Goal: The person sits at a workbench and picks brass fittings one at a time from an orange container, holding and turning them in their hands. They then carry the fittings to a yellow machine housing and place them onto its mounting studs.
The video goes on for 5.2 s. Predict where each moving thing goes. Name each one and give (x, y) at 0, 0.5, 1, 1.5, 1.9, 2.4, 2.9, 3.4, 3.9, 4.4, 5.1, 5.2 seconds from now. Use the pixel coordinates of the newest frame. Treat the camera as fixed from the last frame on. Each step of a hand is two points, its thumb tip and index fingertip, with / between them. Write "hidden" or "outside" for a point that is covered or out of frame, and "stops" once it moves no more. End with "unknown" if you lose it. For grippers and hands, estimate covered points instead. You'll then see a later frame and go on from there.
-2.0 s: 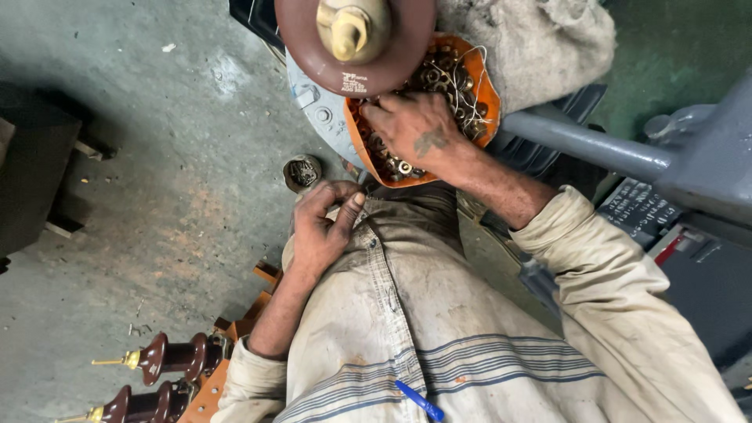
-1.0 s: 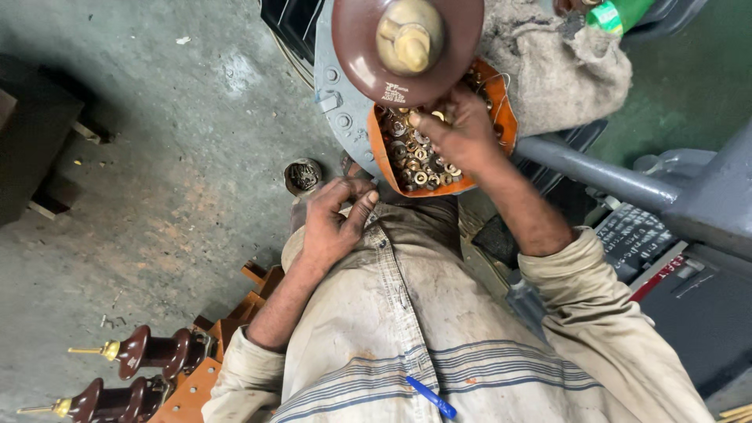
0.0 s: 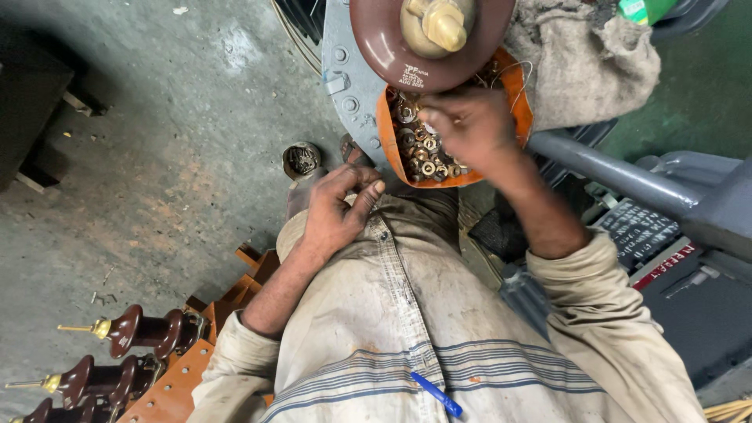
left hand: (380, 187)/(376, 179) (362, 185)/(358, 179) (379, 183)/(375, 178) (382, 186)/(378, 181) (374, 186)/(370, 180) (371, 177)/(368, 173) (382, 176)/(378, 171) (383, 178)/(379, 173) (382, 175)/(379, 168) (369, 176)/(368, 163) (358, 179)/(357, 171) (355, 180)/(355, 174)
right hand: (423, 113)/(422, 103) (451, 114)/(442, 107) (465, 130)/(455, 111) (449, 126)/(441, 111) (444, 125)/(432, 106) (423, 133)/(410, 106) (445, 122)/(435, 109) (431, 150)/(438, 145) (425, 110)/(404, 102) (448, 96)/(461, 99) (396, 101)/(387, 87) (392, 95)/(393, 85)

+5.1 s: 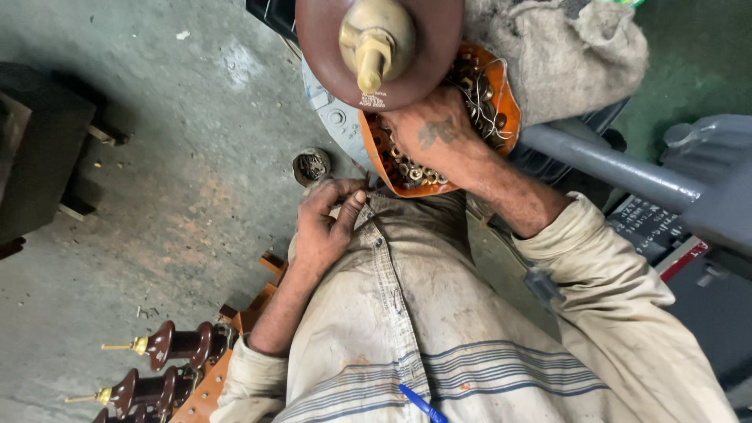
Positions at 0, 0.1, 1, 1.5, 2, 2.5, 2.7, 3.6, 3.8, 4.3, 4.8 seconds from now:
handful of brass nuts: hidden hidden hidden (429, 136) (426, 172) (525, 227) (523, 251) (527, 277) (523, 277) (482, 240) (361, 180)
left hand: (360, 196)/(359, 188) (358, 198)/(357, 192) (371, 195)/(358, 163) (351, 191)/(345, 163) (376, 189)/(404, 169) (468, 204)/(496, 199) (489, 227)/(523, 215) (494, 267)/(532, 243) (488, 266)/(527, 246) (447, 227)/(490, 206) (333, 166)/(365, 152)
right hand: (391, 117)/(381, 105) (386, 111)/(386, 102) (375, 123)/(371, 109) (424, 126)/(405, 122) (471, 149)/(425, 138) (570, 216)/(562, 189) (598, 222)/(590, 200) (692, 251)/(625, 245) (692, 255)/(620, 247) (652, 230)/(576, 218) (477, 185)/(467, 172)

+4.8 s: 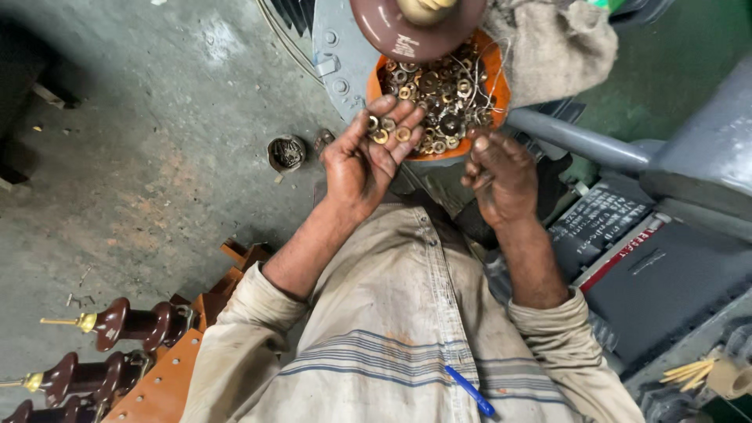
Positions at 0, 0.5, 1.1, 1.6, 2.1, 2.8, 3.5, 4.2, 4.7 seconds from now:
handful of brass nuts: (383, 129) (401, 188) (399, 270) hidden hidden hidden hidden (400, 172) (416, 180)
left hand: (359, 113)/(389, 103) (378, 178)/(410, 162) (396, 263)/(407, 263) (380, 245)/(387, 248) (384, 249)/(385, 251) (350, 276)/(360, 279) (430, 148)/(416, 134) (381, 144)/(418, 147) (395, 154)/(425, 161)
right hand: (481, 144)/(472, 135) (429, 202)/(433, 186) (403, 268)/(399, 261) (343, 194)/(350, 191) (336, 188)/(334, 184) (394, 272)/(399, 283) (486, 200)/(475, 197) (448, 171)/(440, 161) (487, 166)/(477, 144)

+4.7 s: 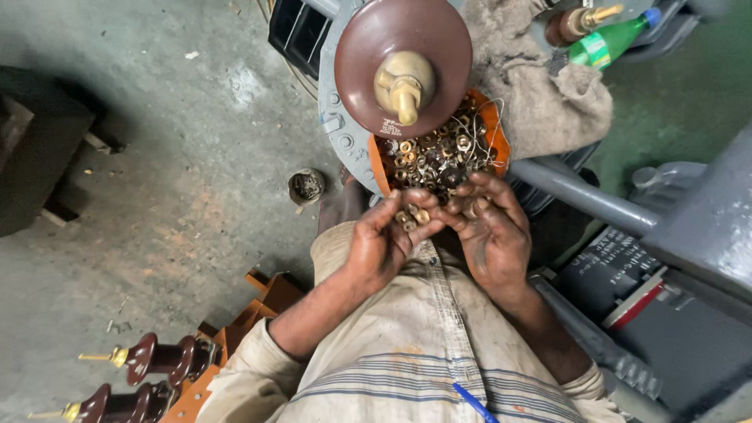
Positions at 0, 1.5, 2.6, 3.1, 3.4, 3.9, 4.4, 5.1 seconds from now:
handful of brass nuts: (412, 217) (346, 232) (355, 218) stops
handful of metal washers: hidden hidden hidden (481, 152) (518, 168) hidden hidden (547, 162)
left hand: (391, 192)/(422, 198) (342, 195)/(357, 209) (352, 185)/(367, 199) (348, 185)/(363, 197) (353, 184)/(368, 197) (353, 186)/(365, 200) stops
right hand: (485, 204)/(474, 181) (389, 176)/(385, 166) (467, 183)/(447, 166) (472, 165)/(491, 158) (519, 142)/(508, 139) (437, 161)/(435, 154) (461, 181)/(447, 169) (572, 127)/(548, 134)

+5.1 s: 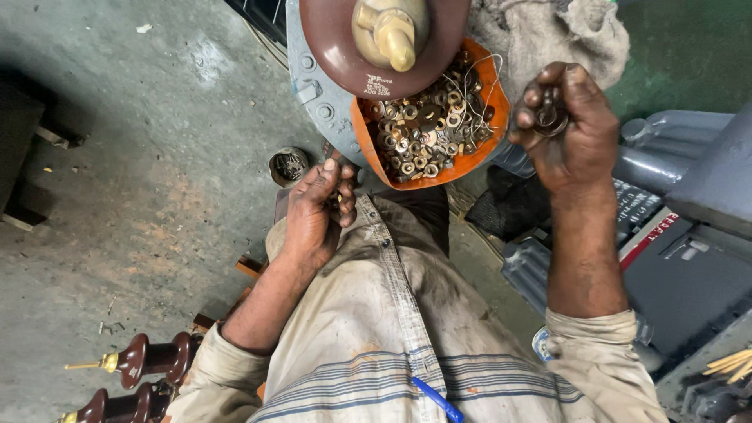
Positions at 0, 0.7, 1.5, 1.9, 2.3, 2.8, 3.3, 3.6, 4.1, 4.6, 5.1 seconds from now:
handful of brass nuts: (335, 200) (331, 199) (340, 193) (334, 199) (332, 208) (408, 278) (505, 402) (543, 419) outside outside outside
handful of metal washers: (549, 116) hidden hidden hidden (479, 145) (454, 296) (498, 415) (480, 416) outside outside hidden
left hand: (328, 165)/(345, 177) (324, 164)/(343, 175) (336, 155)/(351, 167) (327, 163)/(345, 175) (332, 171)/(346, 186) (402, 252)/(428, 265) (520, 388)/(525, 392) (561, 415)/(556, 419) outside outside outside
right hand: (577, 74)/(549, 84) (462, 137)/(471, 122) (460, 133)/(461, 116) (455, 141)/(456, 132) (472, 124)/(474, 146) (474, 287)/(457, 279) (515, 413)/(512, 408) (496, 417)/(496, 409) outside outside outside

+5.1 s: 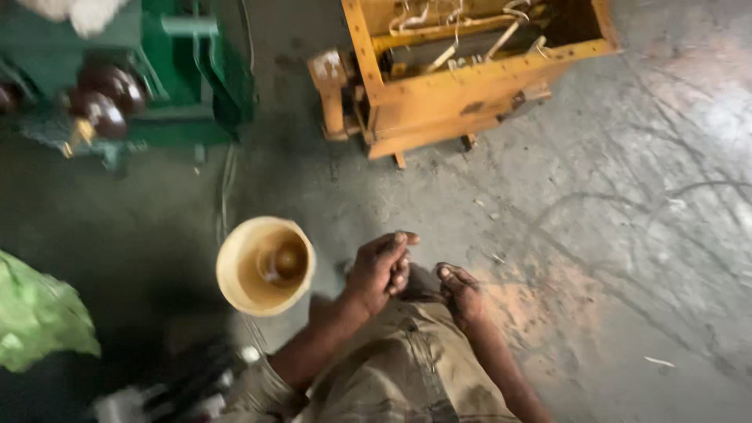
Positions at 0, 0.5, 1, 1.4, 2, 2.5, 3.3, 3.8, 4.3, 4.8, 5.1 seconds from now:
handful of brass nuts: (383, 330) (348, 121) outside outside hidden hidden hidden hidden hidden hidden hidden
handful of metal washers: hidden hidden hidden hidden hidden hidden hidden outside (483, 3) outside outside
left hand: (397, 243)/(414, 248) (336, 53)/(354, 67) outside outside outside outside outside outside/(660, 3) (569, 36)/(568, 37) (569, 27)/(577, 32) (572, 24)/(579, 29)
right hand: (437, 257)/(430, 260) (387, 54)/(382, 59) outside outside outside outside outside outside (486, 2)/(483, 6) outside outside

